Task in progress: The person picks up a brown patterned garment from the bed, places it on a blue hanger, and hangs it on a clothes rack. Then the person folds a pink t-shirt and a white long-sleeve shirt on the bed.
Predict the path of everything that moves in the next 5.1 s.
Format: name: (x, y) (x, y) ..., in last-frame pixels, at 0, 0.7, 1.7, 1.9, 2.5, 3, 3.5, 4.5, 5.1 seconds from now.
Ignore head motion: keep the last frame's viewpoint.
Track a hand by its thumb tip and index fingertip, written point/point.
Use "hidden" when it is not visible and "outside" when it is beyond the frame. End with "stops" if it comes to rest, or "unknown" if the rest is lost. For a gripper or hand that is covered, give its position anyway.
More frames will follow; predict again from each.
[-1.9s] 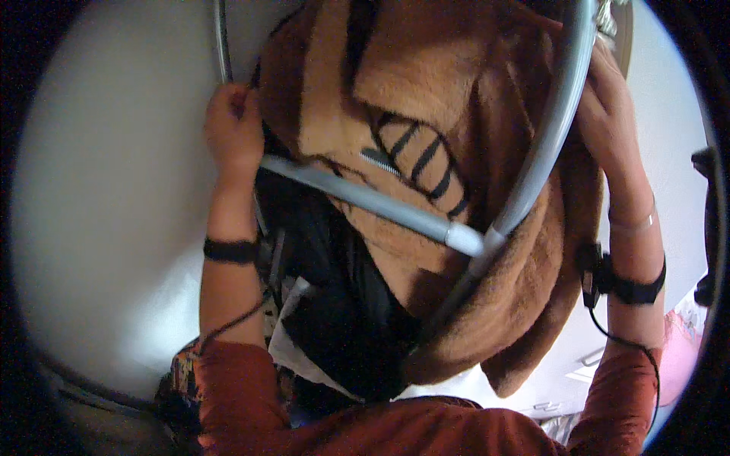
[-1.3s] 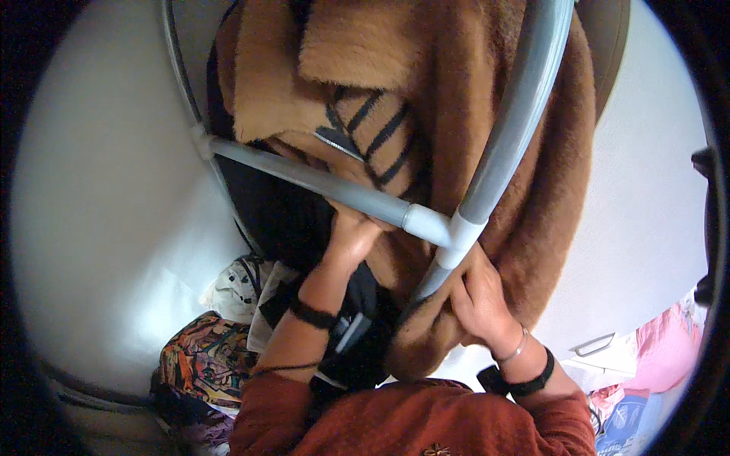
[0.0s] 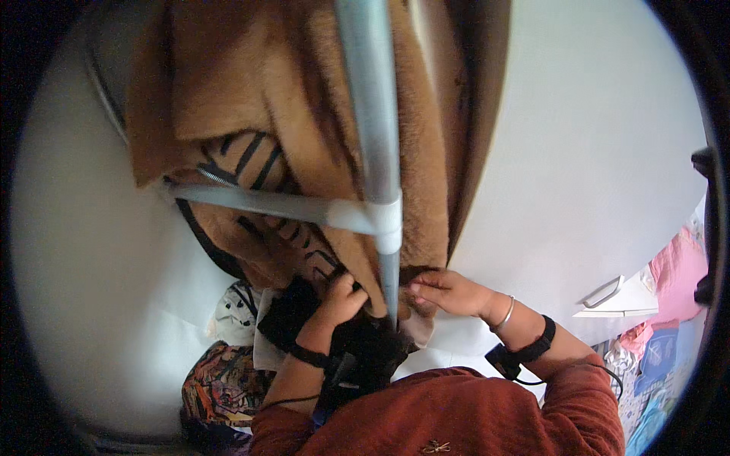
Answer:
brown fleece garment: (291, 125) (230, 152) hidden hidden hidden hidden hidden hidden hidden
left hand: (370, 286)/(365, 269) (322, 272)/(319, 264) (575, 351)/(572, 352) (594, 346)/(591, 348) (631, 367)/(628, 368) (639, 369)/(635, 367) (631, 339)/(629, 333) (662, 399)/(665, 394) unknown
right hand: (414, 287)/(412, 294) (479, 324)/(476, 325) (633, 383)/(629, 381) (637, 401)/(633, 400) unknown

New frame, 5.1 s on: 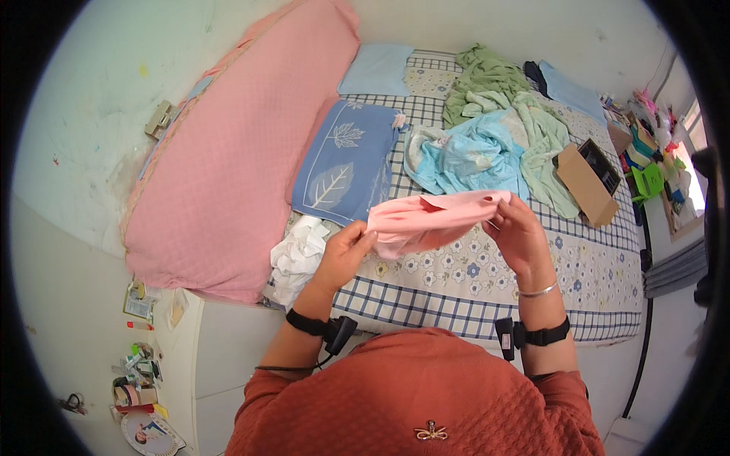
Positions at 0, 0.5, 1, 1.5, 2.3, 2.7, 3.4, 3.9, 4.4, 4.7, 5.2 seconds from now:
pink t-shirt: (433, 222) (494, 229) (467, 230) (459, 226) (447, 248) (470, 241) (456, 244) (491, 226) (449, 227) (453, 225) (536, 245)
left hand: (375, 236)/(382, 235) (395, 308)/(404, 302) (356, 208)/(358, 199) (425, 218)/(436, 204) (440, 255)/(444, 221) (409, 209)/(434, 193) (428, 235)/(440, 187) (434, 229)/(437, 204) (442, 170)/(454, 162) (459, 142)/(476, 152) (461, 129)/(485, 138)
right hand: (502, 199)/(492, 190) (584, 161)/(570, 146) (575, 175)/(558, 159) (512, 174)/(491, 143) (492, 191)/(466, 186) (541, 210)/(517, 202) (494, 223)/(474, 213) (526, 182)/(509, 183) (469, 220)/(477, 188) (472, 241)/(476, 221) (601, 265)/(592, 263)

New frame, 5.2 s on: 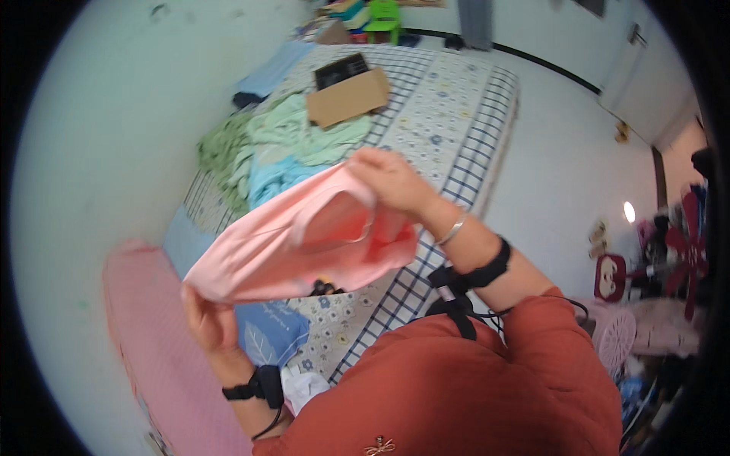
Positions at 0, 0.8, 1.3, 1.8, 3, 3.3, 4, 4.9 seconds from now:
pink t-shirt: (308, 239) (292, 315) (248, 325) (239, 328) (305, 362) (304, 329) (371, 312) (304, 312)
left hand: (183, 289)/(197, 268) (273, 322)/(268, 292) (223, 349)/(211, 317) (186, 378)/(185, 362) (250, 428)/(252, 412) (245, 374)/(247, 364) (380, 369)/(382, 368) (275, 375)/(280, 376)
right hand: (349, 167)/(347, 176) (265, 257)/(260, 257) (296, 296)/(291, 285) (243, 208)/(242, 219) (347, 245)/(364, 244) (324, 223)/(326, 229) (427, 293)/(436, 287) (340, 229)/(336, 239)

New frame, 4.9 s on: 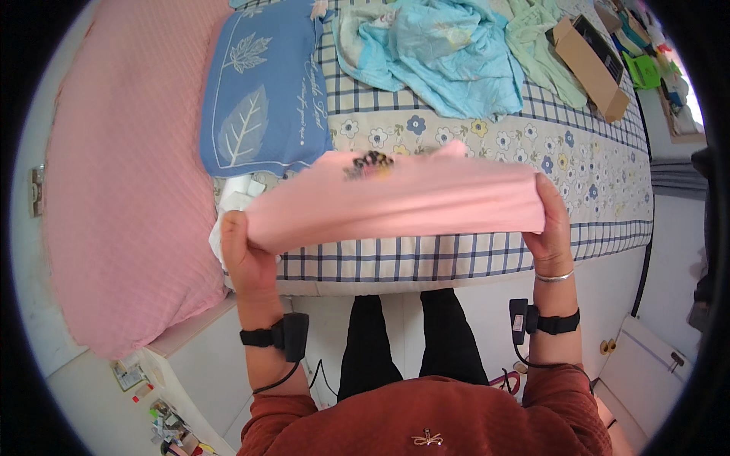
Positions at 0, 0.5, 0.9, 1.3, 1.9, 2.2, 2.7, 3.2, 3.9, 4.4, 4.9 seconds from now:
pink t-shirt: (394, 199) (396, 234) (397, 236) (396, 240) (394, 261) (393, 264) (393, 243) (392, 236) (396, 235) (392, 233) (393, 201)
left hand: (245, 220)/(251, 226) (307, 285)/(311, 277) (304, 283)/(305, 274) (293, 296)/(287, 285) (340, 339)/(335, 334) (345, 339)/(338, 333) (353, 180)/(344, 178) (351, 171)/(346, 171) (342, 186)/(336, 188) (331, 206)/(322, 210) (312, 153)/(302, 166)
right hand: (543, 184)/(521, 178) (502, 249)/(486, 252) (509, 244)/(493, 249) (524, 255)/(513, 265) (472, 307)/(477, 313) (472, 305)/(477, 308) (443, 189)/(442, 194) (457, 185)/(457, 186) (457, 191)/(465, 183) (463, 198)/(460, 190) (508, 154)/(506, 144)

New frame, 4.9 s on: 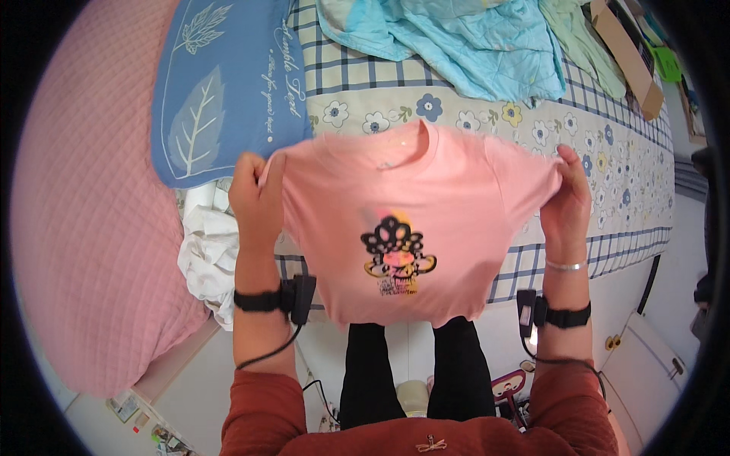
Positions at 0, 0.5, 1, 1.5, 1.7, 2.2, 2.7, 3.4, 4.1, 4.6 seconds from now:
pink t-shirt: (399, 226) (402, 224) (402, 216) (403, 213) (403, 213) (402, 212) (398, 219) (402, 247) (401, 243) (399, 196)
left hand: (277, 161)/(263, 183) (326, 171)/(313, 170) (328, 137)/(318, 132) (322, 215)/(310, 213) (328, 242)/(326, 249) (287, 170)/(283, 168) (340, 284)/(332, 283) (321, 334)/(325, 333) (303, 300)/(314, 296) (317, 237)/(309, 239)
right hand: (564, 166)/(560, 150) (485, 142)/(488, 137) (444, 121)/(447, 117) (496, 197)/(501, 189) (500, 229)/(500, 230) (510, 154)/(513, 152) (488, 268)/(489, 271) (481, 326)/(481, 331) (503, 283)/(490, 289) (497, 222)/(495, 225)

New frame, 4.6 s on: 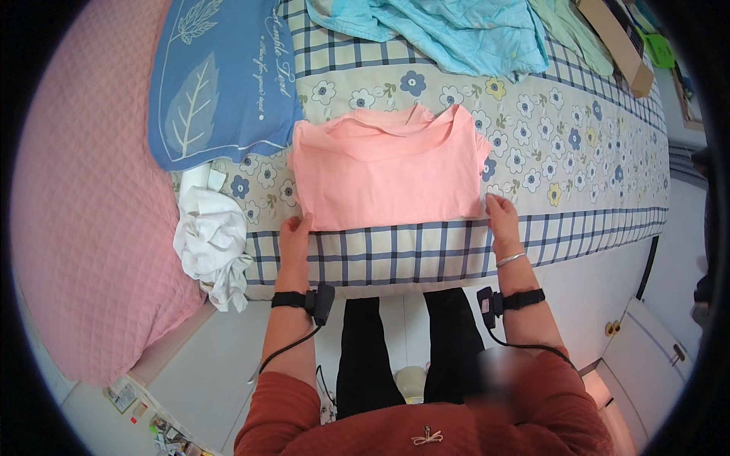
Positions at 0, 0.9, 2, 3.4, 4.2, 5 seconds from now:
pink t-shirt: (388, 171) (393, 193) (433, 193) (284, 305) (35, 303) (41, 313)
left hand: (308, 213)/(301, 216) (324, 229)/(321, 224) (407, 242)/(402, 231) (219, 308)/(218, 270) (50, 338)/(44, 342) (235, 259)/(216, 245)
right hand: (486, 193)/(484, 198) (465, 240)/(463, 243) (470, 218)/(477, 220) (345, 304)/(337, 286) (207, 340)/(212, 333) (318, 293)/(320, 291)

